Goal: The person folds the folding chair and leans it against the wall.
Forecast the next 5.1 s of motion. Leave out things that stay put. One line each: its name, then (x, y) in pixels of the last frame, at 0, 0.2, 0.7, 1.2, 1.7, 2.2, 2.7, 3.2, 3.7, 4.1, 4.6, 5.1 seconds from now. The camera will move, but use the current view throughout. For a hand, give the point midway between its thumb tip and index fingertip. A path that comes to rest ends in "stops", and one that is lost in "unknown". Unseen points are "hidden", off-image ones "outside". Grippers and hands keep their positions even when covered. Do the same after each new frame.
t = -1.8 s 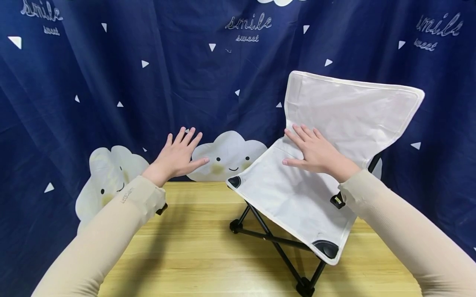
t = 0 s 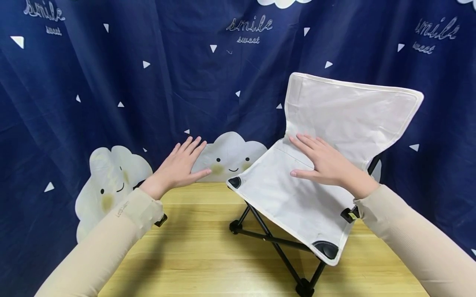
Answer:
left hand: (206, 156) (207, 159) (209, 162) (212, 167) (215, 172) (218, 176) (221, 181) (225, 185) (229, 187) stops
right hand: (291, 156) (292, 158) (293, 163) (294, 171) (297, 179) (298, 189) (298, 198) (298, 210) (303, 225) (307, 236) (314, 248) (317, 253)

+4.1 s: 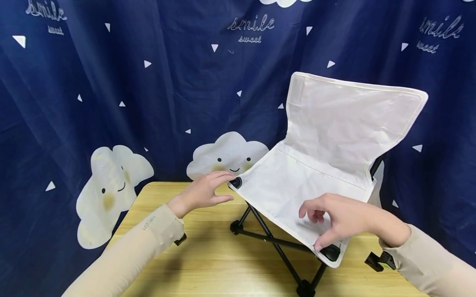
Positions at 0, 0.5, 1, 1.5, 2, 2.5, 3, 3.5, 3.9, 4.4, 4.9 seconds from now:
left hand: (233, 189) (233, 191) (233, 189) (232, 188) (233, 187) (232, 187) (234, 185) (233, 182) (234, 180) (236, 178) (239, 175)
right hand: (308, 236) (315, 249) (319, 254) (324, 260) (326, 259) (326, 262) (327, 257) (323, 250) (321, 247) (317, 240) (316, 234)

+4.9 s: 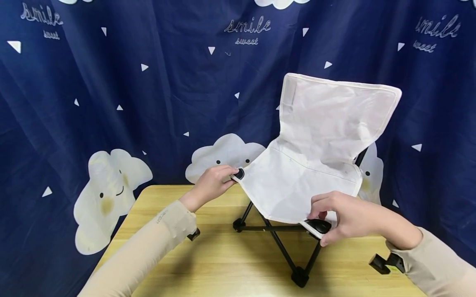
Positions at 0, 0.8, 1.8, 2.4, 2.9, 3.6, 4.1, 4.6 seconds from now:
white folding chair with black legs: (312, 169) (310, 167) (305, 165) (305, 164) (305, 164) (305, 164) (305, 164) (302, 162)
left hand: (237, 178) (239, 172) (242, 168) (242, 168) (240, 168) (240, 169) (240, 168) (242, 165)
right hand: (315, 236) (311, 225) (307, 211) (309, 211) (308, 214) (312, 213) (311, 213) (308, 205)

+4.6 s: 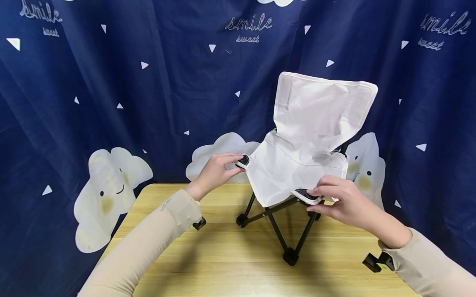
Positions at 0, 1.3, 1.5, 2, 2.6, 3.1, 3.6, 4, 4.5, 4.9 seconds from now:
white folding chair with black legs: (303, 162) (299, 161) (298, 161) (296, 160) (293, 159) (291, 159) (289, 159) (287, 159) stops
right hand: (308, 205) (304, 196) (303, 195) (300, 191) (296, 188) (294, 186) (293, 183) (290, 181) (287, 178) (285, 176)

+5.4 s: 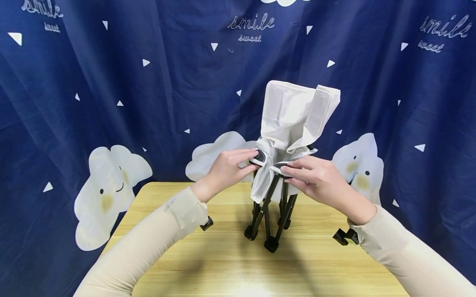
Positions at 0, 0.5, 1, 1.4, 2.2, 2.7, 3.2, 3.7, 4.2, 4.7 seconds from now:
white folding chair with black legs: (284, 157) (282, 157) (280, 156) (280, 156) (276, 156) stops
right hand: (283, 175) (281, 175) (278, 175) (279, 174) (281, 172) (287, 167) (290, 164) (293, 164) (296, 162) (301, 170)

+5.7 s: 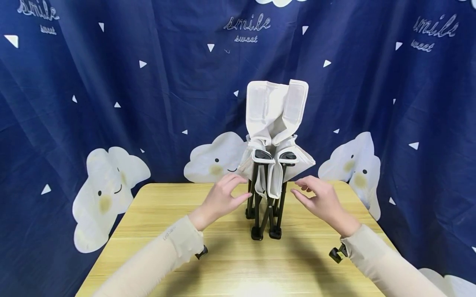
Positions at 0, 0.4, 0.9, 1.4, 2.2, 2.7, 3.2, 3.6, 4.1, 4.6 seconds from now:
left hand: (248, 190) (249, 197) (248, 203) (248, 207) (252, 217) (254, 222) (257, 224) stops
right hand: (294, 188) (292, 194) (290, 200) (287, 205) (285, 212) (284, 216) (283, 219) (279, 221) (277, 223) (275, 223)

